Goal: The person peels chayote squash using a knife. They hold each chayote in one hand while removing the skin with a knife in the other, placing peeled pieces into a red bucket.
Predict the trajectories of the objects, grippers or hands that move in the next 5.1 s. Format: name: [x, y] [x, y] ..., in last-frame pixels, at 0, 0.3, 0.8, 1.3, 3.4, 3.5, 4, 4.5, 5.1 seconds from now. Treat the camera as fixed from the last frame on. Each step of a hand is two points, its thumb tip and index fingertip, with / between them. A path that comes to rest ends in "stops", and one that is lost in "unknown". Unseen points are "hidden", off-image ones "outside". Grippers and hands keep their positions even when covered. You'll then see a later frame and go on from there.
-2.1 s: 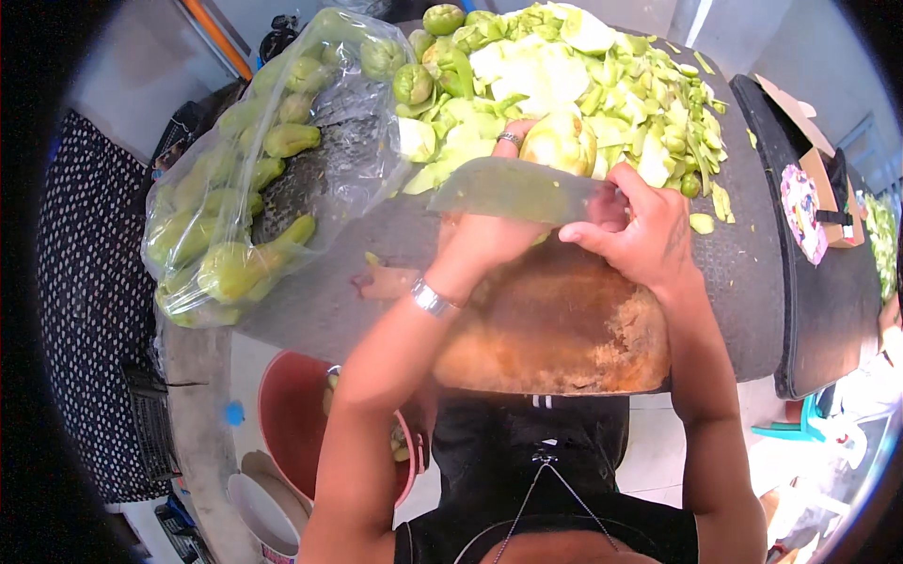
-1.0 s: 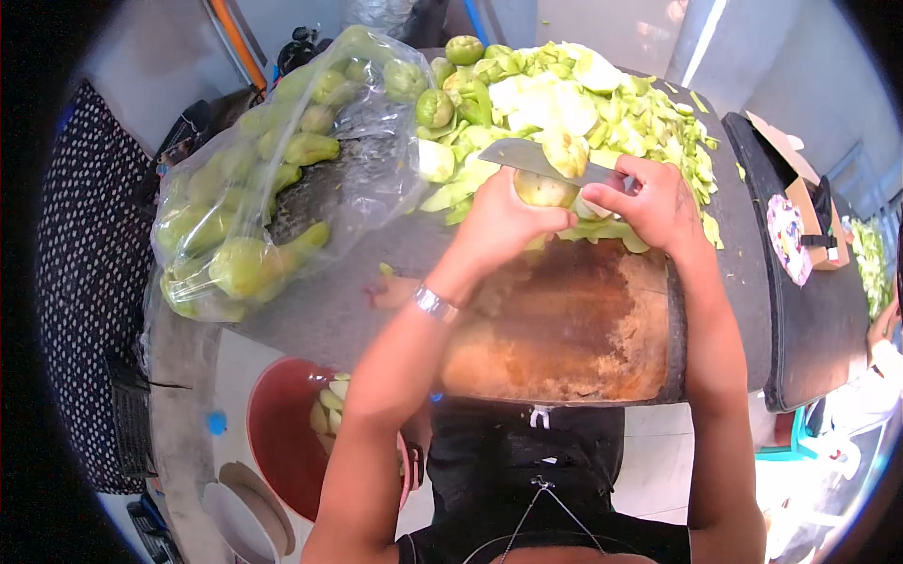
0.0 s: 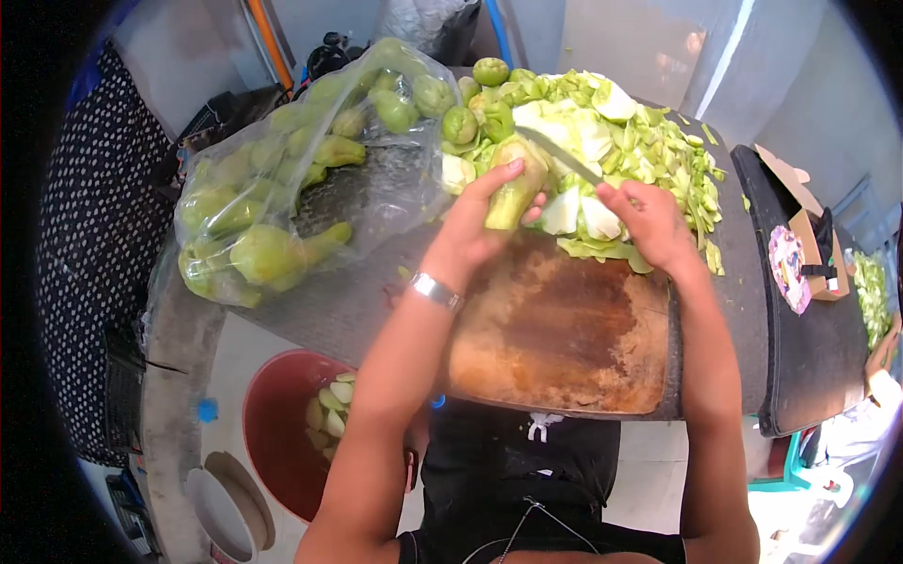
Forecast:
large kitchen knife: [573, 164] [594, 152] [587, 238] [638, 168] [680, 175] [685, 151] [641, 247] [617, 284] [605, 262]
partly peeled green chayote: [516, 180] [524, 175] [572, 203] [530, 183] [450, 150] [461, 157] [454, 157] stops
left hand: [517, 158]/[531, 158] [554, 196]/[534, 152] [572, 258]/[561, 194] [539, 197]/[547, 158] [406, 130]/[470, 119] [413, 137]/[473, 126] [401, 137]/[465, 127] stops
right hand: [600, 187]/[633, 225] [618, 182]/[638, 219] [605, 258]/[626, 246] [652, 191]/[660, 238] [683, 210]/[698, 240] [688, 171]/[713, 189] [671, 265]/[693, 271] [649, 297]/[657, 290] [636, 271]/[642, 265]

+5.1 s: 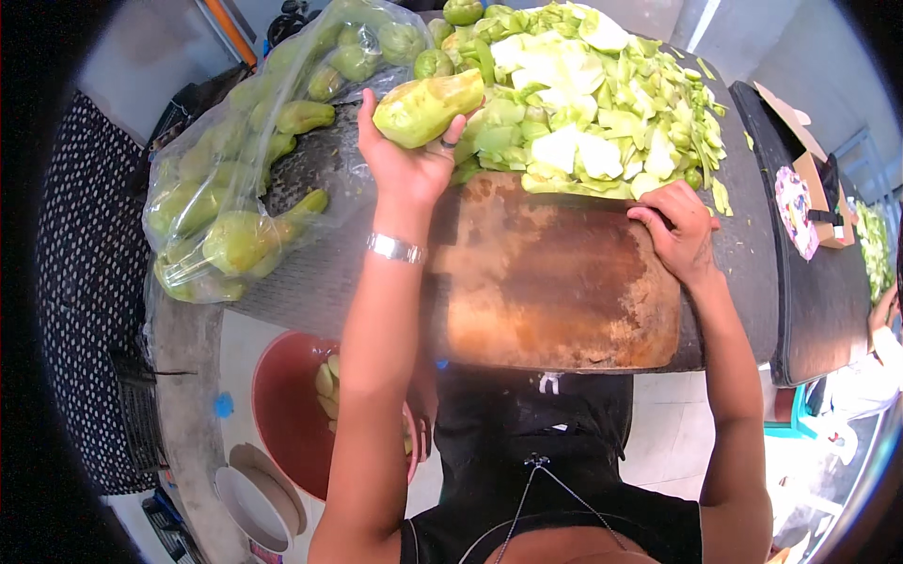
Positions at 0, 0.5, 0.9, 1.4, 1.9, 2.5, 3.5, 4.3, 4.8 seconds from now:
large kitchen knife: [604, 203] [594, 190] [589, 177] [578, 111] [555, 5] [632, 83] [545, 173] [565, 157] [592, 133]
partly peeled green chayote: [426, 109] [424, 109] [423, 111] [429, 109] [436, 113] [519, 114] [566, 133] [571, 137] [566, 156]
pile of green chayote peels: [593, 104] [589, 101] [584, 93] [573, 90] [566, 95] [608, 86] stops
left hand: [364, 91]/[431, 74] [362, 92]/[429, 75] [362, 93]/[425, 76] [363, 96]/[437, 76] [380, 98]/[438, 94] [490, 83]/[533, 82] [539, 105]/[576, 111] [529, 109]/[571, 117] [538, 108]/[575, 125]
right hand: [639, 212]/[644, 206] [634, 198]/[639, 192] [626, 182]/[632, 175] [619, 115]/[624, 108] [585, 11]/[599, 5] [643, 135]/[671, 149] [569, 213]/[618, 188] [591, 199]/[625, 182] [610, 169]/[635, 174]

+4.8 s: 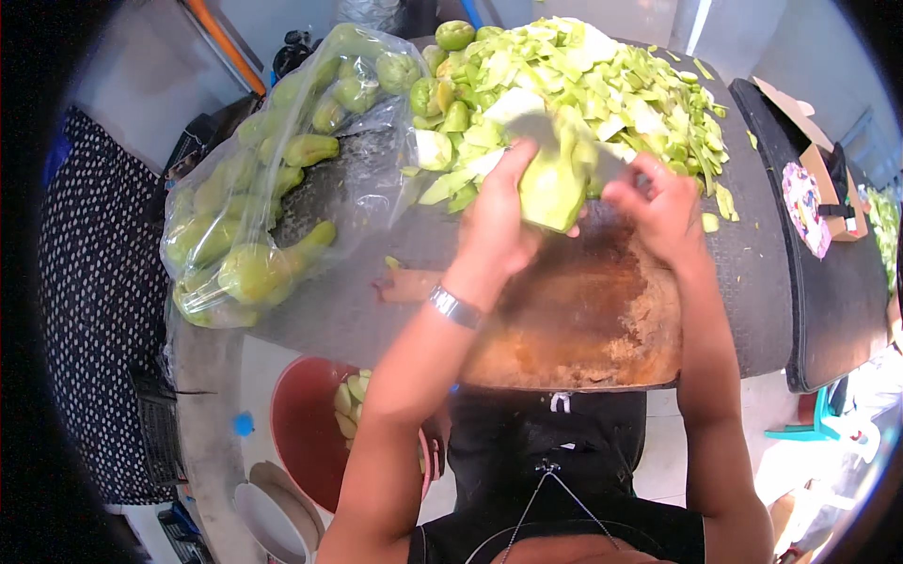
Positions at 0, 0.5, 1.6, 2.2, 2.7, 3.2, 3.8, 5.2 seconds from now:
large kitchen knife: [581, 151] [544, 180] [541, 197] [549, 191] [563, 163] [551, 177] [573, 150] [668, 146]
partly peeled green chayote: [555, 178] [531, 162] [540, 159] [549, 155] [541, 168] [541, 159] [535, 180] [504, 152]
left hand: [522, 132]/[563, 145] [489, 128]/[533, 128] [502, 130]/[538, 124] [510, 137]/[547, 133] [504, 132]/[538, 120] [494, 131]/[532, 125] [499, 134]/[538, 124] [487, 123]/[509, 116]
right hand: [600, 187]/[630, 188] [570, 215]/[613, 209] [557, 231]/[608, 199] [566, 234]/[604, 204] [576, 211]/[613, 192] [569, 218]/[604, 202] [592, 187]/[624, 196] [692, 178]/[716, 194]

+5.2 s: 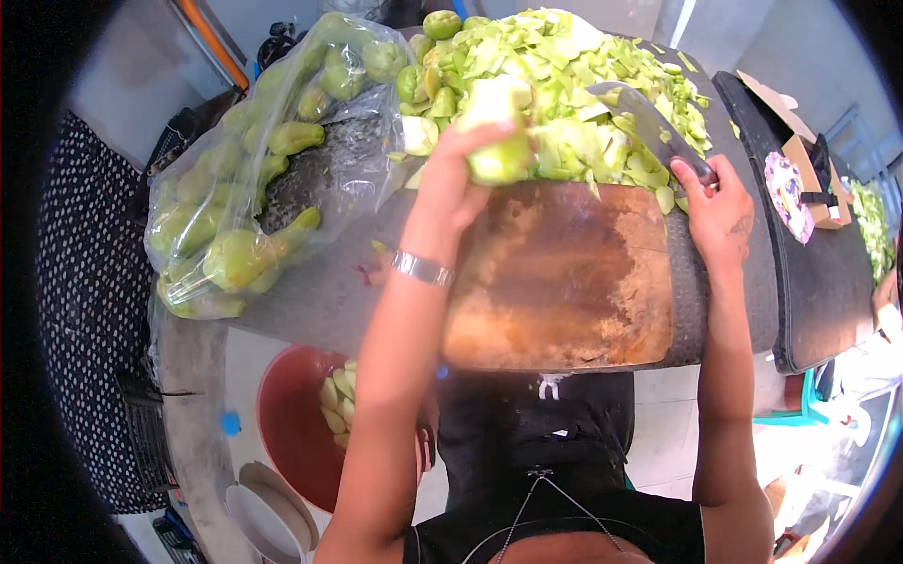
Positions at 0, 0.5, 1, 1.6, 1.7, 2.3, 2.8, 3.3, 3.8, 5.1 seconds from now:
large kitchen knife: [656, 133] [613, 125] [611, 132] [589, 132] [591, 131] [609, 147] [624, 128] [508, 202] [505, 229] [525, 178]
partly peeled green chayote: [497, 134] [541, 157] [537, 159] [583, 209] [582, 204] [566, 163] [521, 152] [530, 148] [536, 151] [531, 130]
left hand: [481, 104]/[501, 100] [569, 176]/[532, 106] [559, 176]/[538, 113] [602, 244]/[611, 155] [599, 244]/[612, 156] [588, 203]/[562, 104] [498, 107]/[537, 107] [500, 112]/[548, 113] [501, 107]/[534, 107] [501, 107]/[515, 86]
right hand: [679, 163]/[702, 179] [643, 158]/[666, 164] [646, 165]/[667, 167] [630, 169]/[652, 171] [629, 170]/[653, 172] [630, 173]/[654, 172] [619, 151]/[640, 180] [530, 245]/[584, 191] [533, 265]/[584, 206] [542, 231]/[599, 192]

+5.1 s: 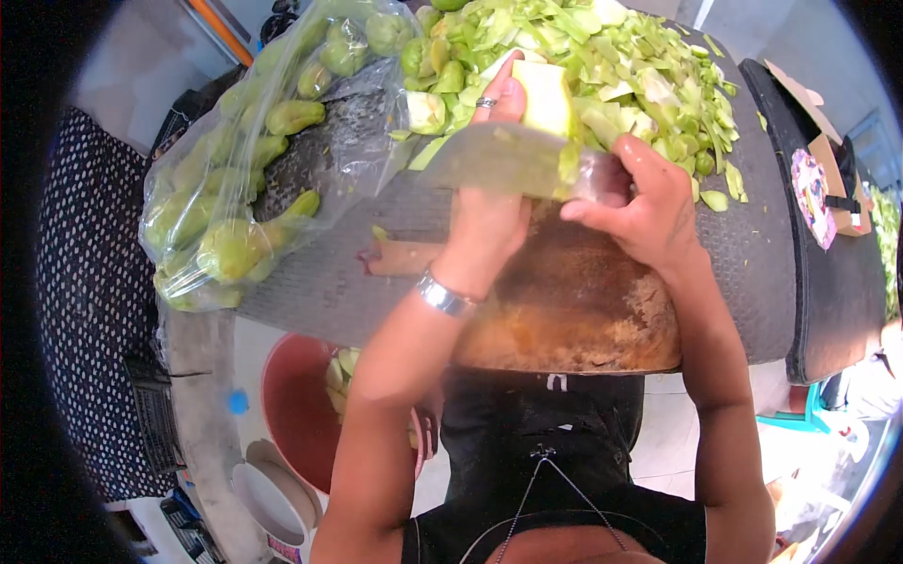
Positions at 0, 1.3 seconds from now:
large kitchen knife: [536, 164] [554, 139]
partly peeled green chayote: [545, 110] [536, 141]
left hand: [509, 84]/[526, 60] [487, 93]/[527, 91]
right hand: [554, 224]/[619, 182] [579, 175]/[624, 187]

